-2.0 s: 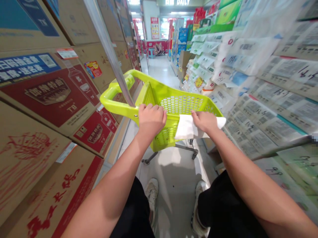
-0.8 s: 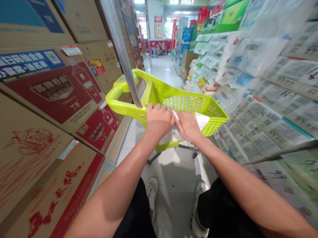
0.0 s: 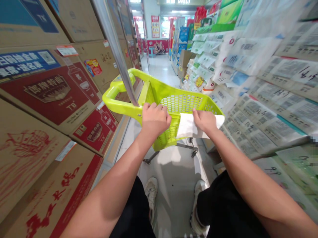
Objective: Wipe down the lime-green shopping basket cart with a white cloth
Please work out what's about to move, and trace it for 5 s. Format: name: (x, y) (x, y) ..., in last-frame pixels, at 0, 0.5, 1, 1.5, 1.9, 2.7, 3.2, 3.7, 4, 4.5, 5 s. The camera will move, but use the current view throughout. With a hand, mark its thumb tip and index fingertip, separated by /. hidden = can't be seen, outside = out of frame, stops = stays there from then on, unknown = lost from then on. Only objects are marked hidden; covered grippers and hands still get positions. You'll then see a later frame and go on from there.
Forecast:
white cloth: (193, 126) (183, 124) (187, 123) (194, 125) (184, 125) (192, 122) stops
left hand: (167, 114)/(166, 115) (168, 113)/(167, 115) (171, 113)/(170, 114) (174, 112)/(169, 115) (171, 111)/(166, 114) (174, 112)/(170, 116) (171, 109)/(168, 113) (169, 111)/(166, 114) (171, 112)/(169, 115) (172, 113)/(167, 113) (171, 116)/(166, 115)
right hand: (194, 110)/(195, 117) (176, 120)/(176, 114) (183, 112)/(183, 116) (195, 108)/(195, 112) (177, 115)/(179, 117) (174, 114)/(173, 118) (196, 112)/(196, 116) (196, 109)/(198, 115) (174, 115)/(174, 115) (193, 112)/(193, 115) (200, 110)/(199, 115)

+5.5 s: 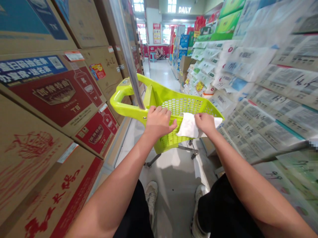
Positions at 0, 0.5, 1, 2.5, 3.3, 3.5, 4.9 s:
lime-green shopping cart: (173, 112) (174, 112) (176, 111) (171, 111) (175, 109) (174, 110) (181, 108)
white cloth: (194, 126) (186, 127) (184, 128) (197, 124) (178, 123) (185, 122) (191, 123)
left hand: (175, 120)/(169, 118) (175, 119)/(170, 118) (177, 116)/(171, 118) (156, 107)/(153, 94) (162, 110)/(162, 103) (163, 110)/(163, 103) (175, 115)/(175, 105)
right hand: (197, 115)/(196, 121) (183, 116)/(186, 122) (179, 117)/(180, 122) (173, 118)/(172, 112) (173, 115)/(173, 112) (184, 114)/(185, 116) (178, 112)/(176, 119)

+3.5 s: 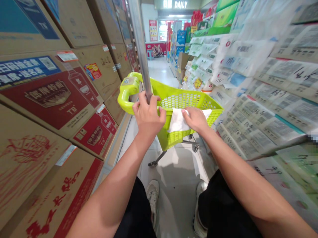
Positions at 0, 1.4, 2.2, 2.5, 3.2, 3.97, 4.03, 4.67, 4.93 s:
lime-green shopping cart: (171, 108) (179, 105) (178, 104) (174, 111) (174, 111) (170, 109) (168, 110) (170, 110) (171, 109)
white cloth: (184, 120) (189, 120) (183, 119) (206, 118) (199, 120) (193, 119) (192, 120) (197, 105) (223, 100)
left hand: (160, 109)/(160, 101) (173, 113)/(172, 103) (169, 112)/(168, 102) (160, 110)/(160, 101) (160, 112)/(153, 90) (132, 103)/(133, 95) (130, 103)/(132, 98) (154, 113)/(152, 94) (153, 104)/(149, 92)
right hand: (182, 111)/(183, 114) (175, 110)/(174, 117) (181, 110)/(181, 117) (208, 108)/(207, 113) (199, 109)/(199, 115) (178, 114)/(172, 110) (178, 114)/(171, 110) (204, 97)/(196, 94) (238, 89)/(230, 86)

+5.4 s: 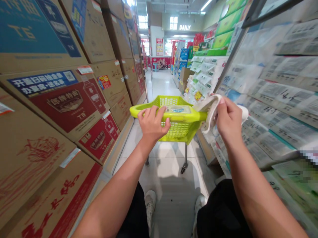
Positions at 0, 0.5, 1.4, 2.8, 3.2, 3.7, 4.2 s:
lime-green shopping cart: (173, 120) (172, 121) (176, 122) (176, 121) (174, 125) (182, 115) (183, 115)
white cloth: (210, 114) (201, 114) (206, 113) (204, 114) (202, 118) (202, 122) (208, 122)
left hand: (168, 118)/(165, 108) (169, 121)/(167, 109) (174, 123)/(172, 111) (175, 125)/(174, 109) (166, 121)/(169, 106) (166, 126)/(165, 120) (175, 135)/(175, 117)

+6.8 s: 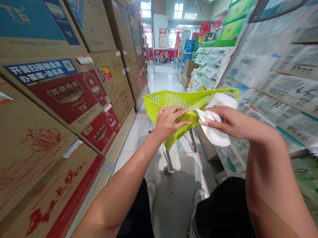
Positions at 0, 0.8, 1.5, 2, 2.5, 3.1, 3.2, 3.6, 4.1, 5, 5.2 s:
lime-green shopping cart: (181, 114) (178, 115) (177, 118) (179, 116) (184, 119) (190, 116) stops
white cloth: (216, 119) (211, 117) (217, 110) (219, 122) (216, 127) (205, 125) (205, 125) (202, 125) (195, 128) (209, 125) (215, 123)
left hand: (191, 124)/(188, 110) (187, 122)/(185, 110) (164, 121)/(161, 110) (160, 118)/(164, 115) (176, 125)/(173, 122) (183, 124)/(182, 115) (182, 123)/(181, 115) (164, 114)/(163, 114) (168, 131)/(168, 124) (165, 136)/(164, 135) (167, 136)/(166, 134)
right hand: (202, 122)/(202, 122) (200, 121)/(194, 117) (210, 107)/(215, 115) (173, 128)/(178, 112) (201, 117)/(205, 122) (192, 119)/(195, 123) (191, 120)/(195, 123) (191, 117)/(193, 120) (179, 124)/(181, 127) (206, 115)/(206, 116) (199, 119)/(200, 116)

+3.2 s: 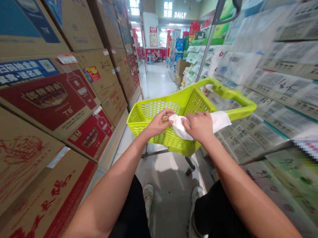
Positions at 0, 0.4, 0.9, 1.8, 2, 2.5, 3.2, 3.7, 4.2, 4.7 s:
white cloth: (198, 124) (195, 124) (188, 127) (202, 123) (207, 121) (208, 121) (207, 121) (195, 125) (200, 123) (190, 127)
left hand: (175, 122)/(174, 115) (156, 114)/(156, 114) (161, 131)/(161, 125) (158, 137)/(158, 136) (161, 136)/(160, 134) (158, 135)/(158, 134) (158, 134)/(158, 131) (158, 135)/(163, 127) (160, 117)/(162, 115) (152, 121)/(148, 116)
right hand: (184, 119)/(188, 122) (183, 116)/(186, 119) (172, 124)/(175, 126) (199, 114)/(198, 114) (192, 118)/(193, 114) (203, 111)/(207, 106) (203, 113)/(205, 111) (191, 116)/(193, 117) (173, 124)/(178, 126) (198, 114)/(197, 115)

